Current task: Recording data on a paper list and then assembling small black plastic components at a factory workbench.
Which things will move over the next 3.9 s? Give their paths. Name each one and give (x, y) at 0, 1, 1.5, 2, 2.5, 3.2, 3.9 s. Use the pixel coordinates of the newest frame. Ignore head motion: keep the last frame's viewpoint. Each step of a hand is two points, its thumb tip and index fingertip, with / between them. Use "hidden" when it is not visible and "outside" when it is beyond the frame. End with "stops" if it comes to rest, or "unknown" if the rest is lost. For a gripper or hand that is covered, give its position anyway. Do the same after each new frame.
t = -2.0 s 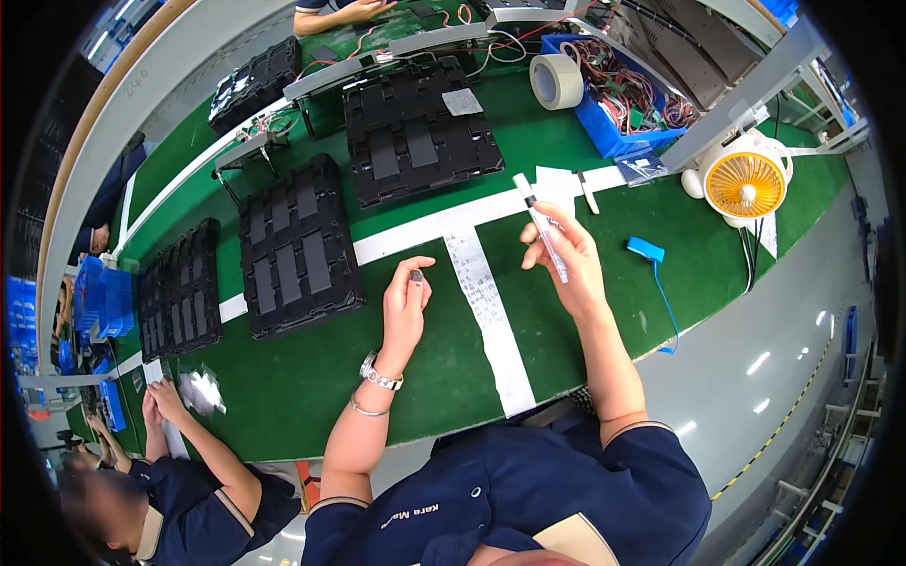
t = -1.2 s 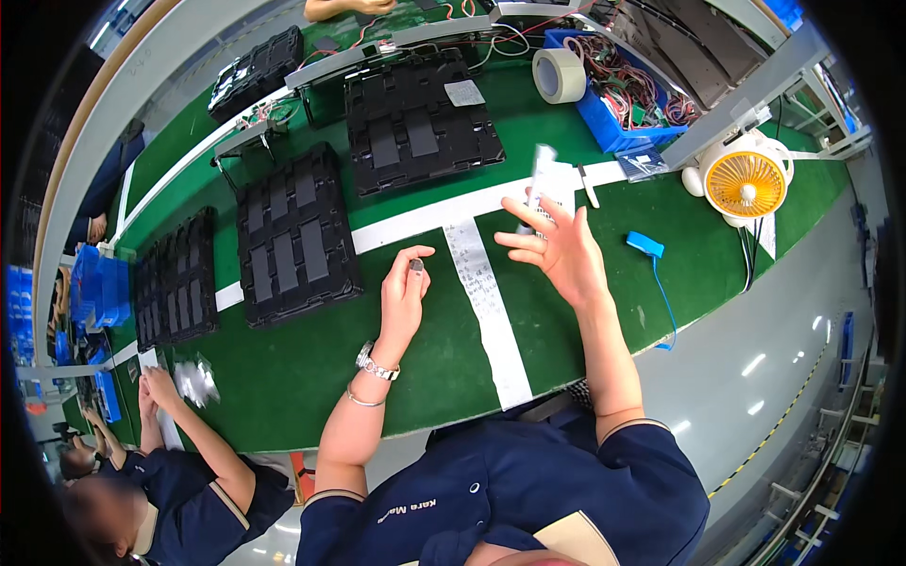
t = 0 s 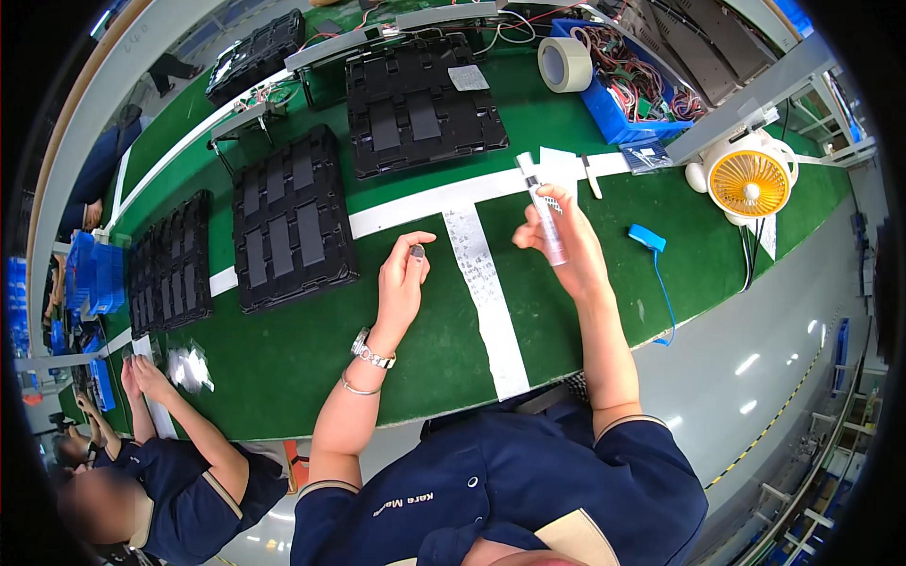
white paint marker: (542, 209) (532, 214) (549, 205) (550, 206) (551, 201) (520, 193) (513, 194)
right hand: (579, 194)/(536, 190) (544, 232)/(535, 204) (567, 209)/(546, 185) (570, 207)/(549, 176) (560, 211)/(545, 203) (536, 226)/(530, 200) (534, 229)/(526, 201)

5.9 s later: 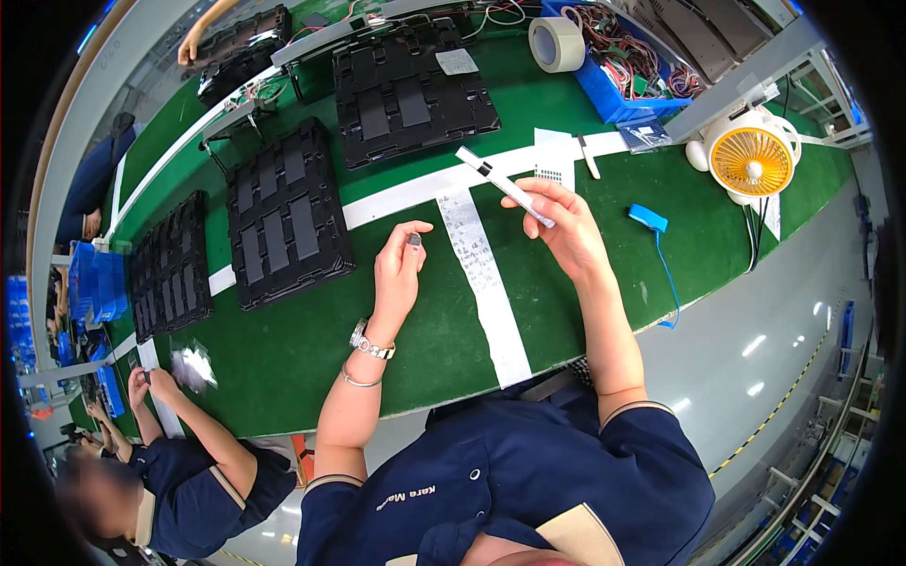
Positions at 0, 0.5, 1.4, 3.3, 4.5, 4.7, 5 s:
white paint marker: (505, 187) (504, 187) (501, 182) (498, 189) (470, 232) (470, 232) (461, 238)
right hand: (535, 198)/(518, 187) (532, 203)/(516, 186) (531, 211)/(518, 187) (529, 221)/(513, 192) (509, 243)/(487, 218) (507, 242)/(487, 220) (504, 246)/(483, 229)

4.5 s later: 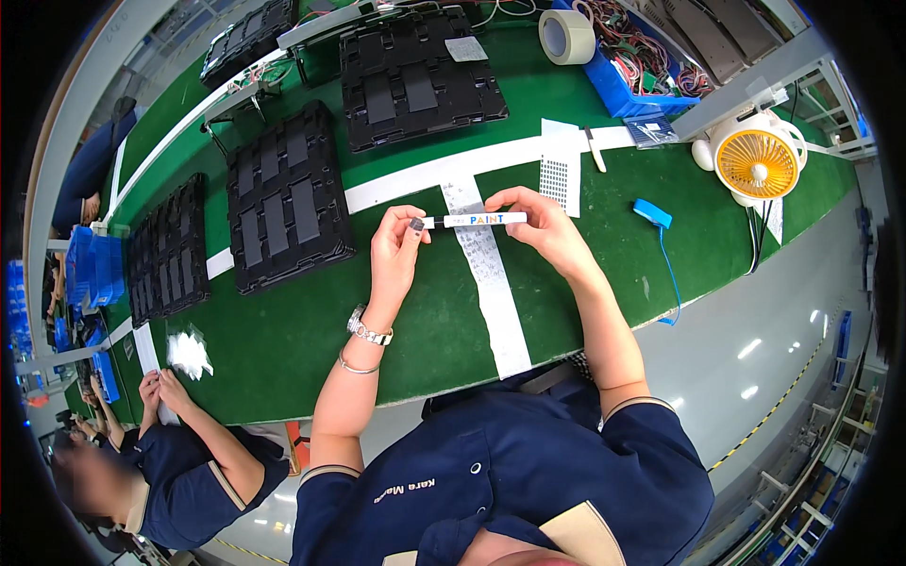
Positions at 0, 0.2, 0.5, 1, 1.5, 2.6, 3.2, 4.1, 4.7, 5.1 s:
white paint marker: (474, 219) (474, 220) (464, 226) (469, 247) (461, 256) (544, 172) (559, 155) (574, 150) (563, 157) (564, 170)
left hand: (420, 221)/(423, 217) (420, 221)/(423, 216) (417, 220)/(422, 213) (419, 221)/(426, 215) (421, 223)/(433, 208) (425, 221)/(438, 205) stops
right hand: (513, 232)/(491, 206) (510, 231)/(491, 208) (508, 235)/(487, 217) (491, 247)/(472, 243) (481, 280)/(451, 259) (565, 172)/(538, 156) (612, 154)/(555, 144) (580, 164)/(572, 140) (577, 162)/(562, 143) (582, 173)/(560, 146)

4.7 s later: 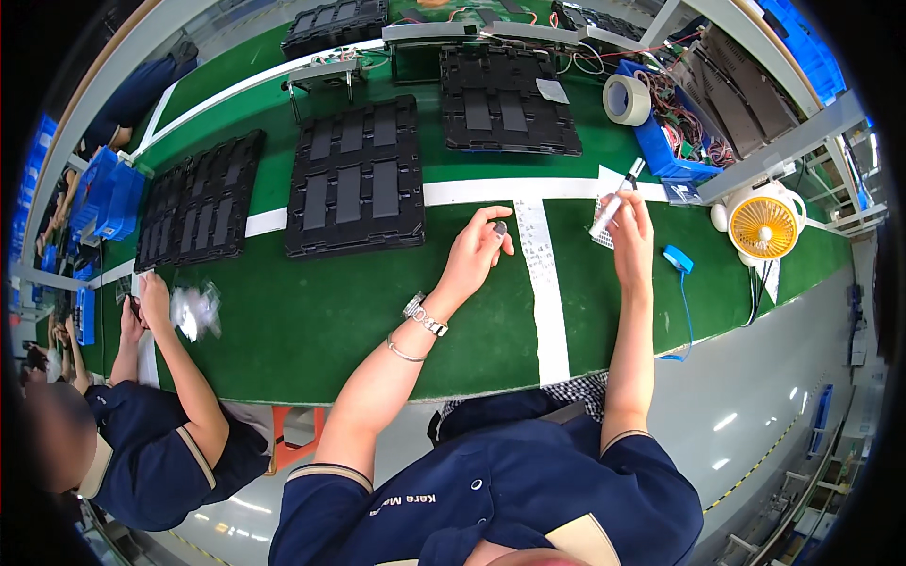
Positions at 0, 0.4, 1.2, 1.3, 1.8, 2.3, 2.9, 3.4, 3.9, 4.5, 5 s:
white paint marker: (617, 198) (619, 208) (615, 188) (606, 215) (612, 220) (620, 211) (606, 209) (608, 208) (600, 200) (609, 219) (613, 221)
right hand: (629, 203)/(617, 187) (634, 212)/(617, 188) (645, 208)/(615, 188) (631, 213)/(614, 195) (627, 216)/(615, 200) (632, 213)/(611, 198) (620, 214)/(606, 195) (617, 213)/(610, 194) (648, 212)/(613, 195) (616, 216)/(605, 199) (618, 218)/(610, 200)

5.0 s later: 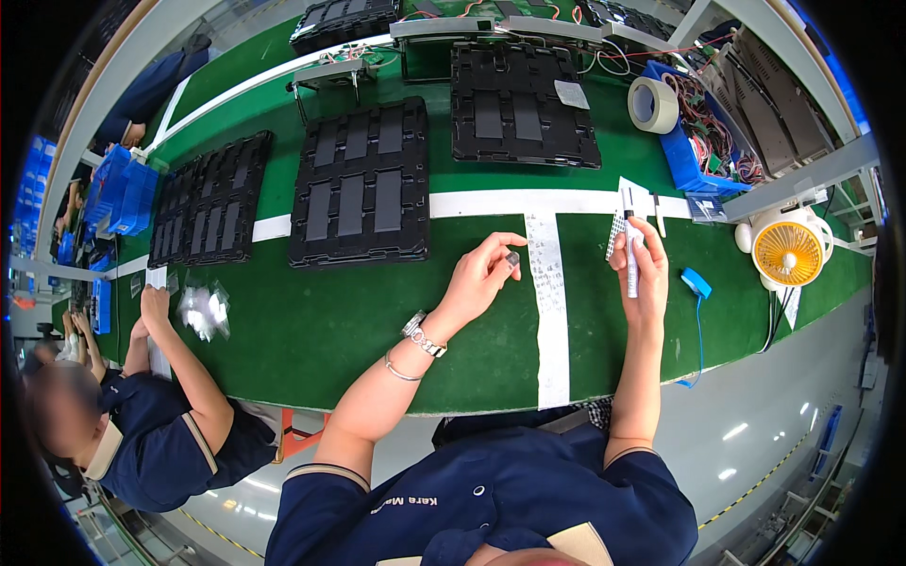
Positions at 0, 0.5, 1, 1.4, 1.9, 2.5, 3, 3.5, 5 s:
white paint marker: (630, 242) (635, 209) (623, 213) (618, 236) (618, 250) (622, 244) (623, 235) (626, 223) (645, 237)
right hand: (636, 239)/(628, 218) (641, 234)/(623, 212) (642, 235)/(614, 214) (636, 235)/(607, 220) (632, 237)/(611, 221) (622, 245)/(618, 223) (630, 243)/(622, 222) (632, 238)/(627, 217) (661, 244)/(645, 226)

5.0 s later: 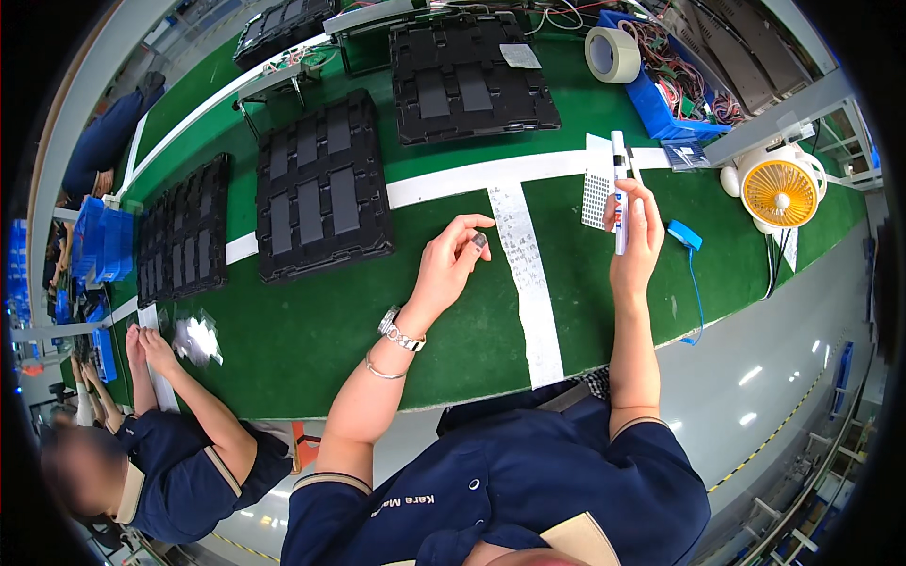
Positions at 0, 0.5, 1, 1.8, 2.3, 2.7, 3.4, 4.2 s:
white paint marker: (620, 194) (607, 199) (603, 181) (609, 186) (618, 188) (674, 168) (680, 143) (680, 143)
right hand: (639, 199)/(619, 183) (621, 206)/(606, 188) (615, 200)/(603, 172) (629, 198)/(607, 180) (624, 191)/(616, 174) (668, 168)/(680, 153) (632, 165)/(646, 150) (633, 174)/(638, 153)

